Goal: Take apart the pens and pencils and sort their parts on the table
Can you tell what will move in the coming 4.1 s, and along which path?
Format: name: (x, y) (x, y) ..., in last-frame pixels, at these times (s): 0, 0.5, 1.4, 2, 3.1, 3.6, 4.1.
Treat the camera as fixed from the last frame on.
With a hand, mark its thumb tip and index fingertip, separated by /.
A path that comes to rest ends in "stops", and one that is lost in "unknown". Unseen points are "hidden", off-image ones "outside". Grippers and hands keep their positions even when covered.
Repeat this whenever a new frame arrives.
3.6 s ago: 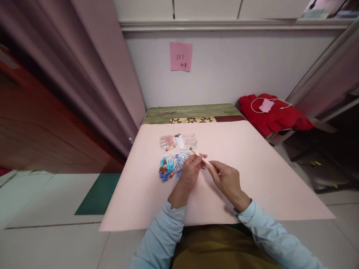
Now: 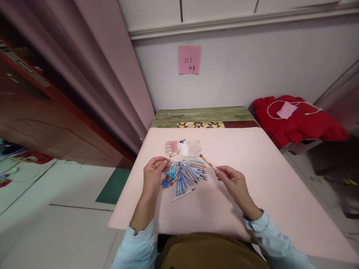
peach pen with brown topper: (211, 165) (212, 166) (212, 168) (211, 173) (246, 146) (247, 147) (249, 149)
left hand: (168, 161)/(165, 160) (195, 152)/(194, 150) (199, 155)/(197, 152) (206, 158)/(203, 155) (213, 192)/(216, 193) (213, 192)/(215, 193) (214, 194)/(218, 195)
right hand: (217, 172)/(215, 171) (218, 174)/(217, 174) (219, 175)/(217, 176) (213, 180)/(215, 180) (249, 154)/(249, 156) (250, 153)/(251, 155) (245, 153)/(248, 152)

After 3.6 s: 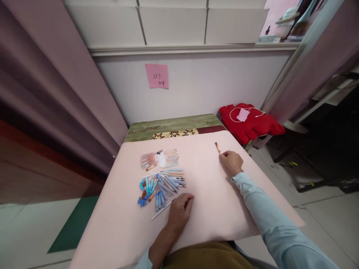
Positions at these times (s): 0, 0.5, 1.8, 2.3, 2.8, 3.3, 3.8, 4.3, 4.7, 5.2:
white ink refill: (162, 211) (162, 211) (168, 209) (172, 201) (171, 200) (171, 200) (180, 196) (178, 196) (175, 204) (177, 199)
left hand: (192, 199)/(195, 200) (194, 201)/(198, 201) (160, 217)/(160, 217) (165, 209)/(166, 210) (158, 211)/(160, 212) (161, 211)/(163, 212) (173, 200)/(174, 202) (172, 199)/(175, 199) (159, 200)/(161, 200) (139, 205)/(139, 203)
right hand: (222, 155)/(223, 156) (217, 156)/(220, 154) (188, 180)/(186, 180) (183, 191)/(184, 190) (177, 213)/(177, 210) (181, 197)/(181, 198) (191, 179)/(190, 179) (186, 184)/(187, 184) (182, 193)/(183, 190) (183, 195)/(186, 195)

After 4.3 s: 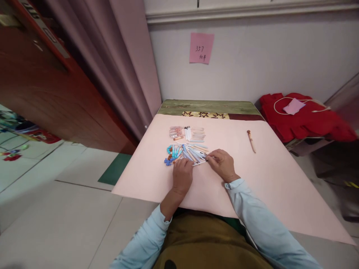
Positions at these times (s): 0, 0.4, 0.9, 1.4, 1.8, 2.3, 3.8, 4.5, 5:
orange pen top section with brown topper: hidden hidden hidden (177, 160) (179, 159) (192, 163) (178, 151) (179, 150) (183, 152)
left hand: (192, 165)/(194, 166) (181, 161)/(183, 162) (164, 160)/(164, 159) (176, 163)/(175, 162) (175, 163)/(174, 163) (189, 167)/(189, 166) (179, 150)/(179, 150) (179, 150)/(179, 150) (183, 153)/(183, 151)
right hand: (207, 156)/(208, 158) (202, 164)/(203, 162) (203, 165)/(205, 167) (204, 162)/(206, 165) (205, 159)/(207, 162) (203, 163)/(202, 155) (192, 159)/(190, 155) (195, 160)/(196, 163) (200, 157)/(200, 158)

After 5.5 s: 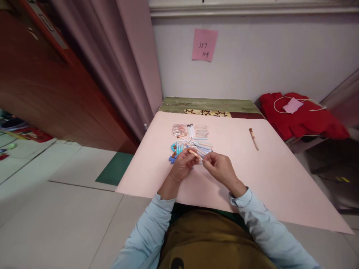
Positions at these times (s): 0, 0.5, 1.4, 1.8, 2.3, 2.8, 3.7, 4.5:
orange pen top section with brown topper: (192, 152) (188, 152) (187, 150) (187, 150) (190, 150) (192, 152) (185, 149) (187, 149)
left hand: (195, 154)/(195, 152) (189, 151)/(190, 152) (185, 150)/(187, 148) (187, 150)/(187, 149) (190, 150)/(189, 150) (195, 154)/(195, 154) (182, 149)/(184, 149) (185, 148)/(187, 147)
right hand: (204, 161)/(205, 164) (198, 154)/(203, 159) (202, 162)/(201, 164) (202, 163)/(202, 163) (204, 157)/(204, 159) (202, 157)/(204, 161) (213, 161)/(212, 162) (215, 155)/(213, 156)

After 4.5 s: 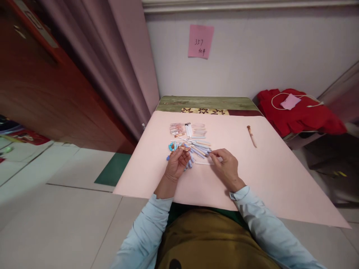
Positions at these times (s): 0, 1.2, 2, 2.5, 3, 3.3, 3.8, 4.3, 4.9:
orange pen top section with brown topper: (184, 149) (178, 137) (187, 139) (192, 143) (191, 143) (192, 143) (191, 146) (191, 145) (182, 139)
left hand: (182, 148)/(184, 147) (175, 139)/(178, 138) (184, 139)/(185, 139) (192, 142)/(192, 143) (190, 143)/(190, 142) (191, 144)/(191, 143) (193, 145)/(194, 147) (192, 144)/(192, 145) (182, 140)/(182, 139)
right hand: (212, 154)/(211, 155) (192, 153)/(191, 154) (203, 153)/(203, 154) (199, 144)/(200, 144) (200, 145)/(202, 145) (199, 146)/(202, 146) (196, 150)/(199, 148) (196, 148)/(199, 148) (210, 145)/(209, 146)

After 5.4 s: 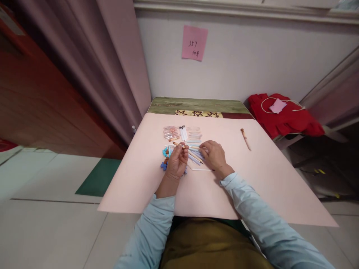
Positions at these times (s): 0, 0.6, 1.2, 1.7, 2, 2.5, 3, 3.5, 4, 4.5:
white ink refill: (202, 170) (202, 170) (200, 153) (198, 139) (197, 131) (197, 126) (201, 125) (206, 125) hidden hidden
orange pen top section with brown topper: (179, 144) (181, 145) (179, 144) (191, 141) (177, 126) (178, 120) (180, 119) (187, 121) (201, 127) (201, 132)
peach pen barrel: hidden hidden (217, 168) (217, 153) (219, 143) (212, 137) (213, 137) (216, 137) (216, 137) (222, 140)
left hand: (182, 145)/(183, 144) (182, 145)/(183, 145) (181, 144)/(182, 144) (190, 141)/(193, 139) (175, 127)/(180, 122) (175, 122)/(180, 118) (178, 121)/(182, 117) (186, 122)/(190, 119) (201, 127)/(203, 126) (207, 130)/(207, 132)
right hand: (201, 148)/(200, 148) (207, 149)/(204, 146) (215, 168)/(216, 171) (211, 154)/(213, 157) (220, 144)/(218, 147) (215, 139)/(212, 143) (216, 138)/(214, 143) (218, 137)/(214, 141) (217, 138)/(218, 141) (224, 139)/(222, 140)

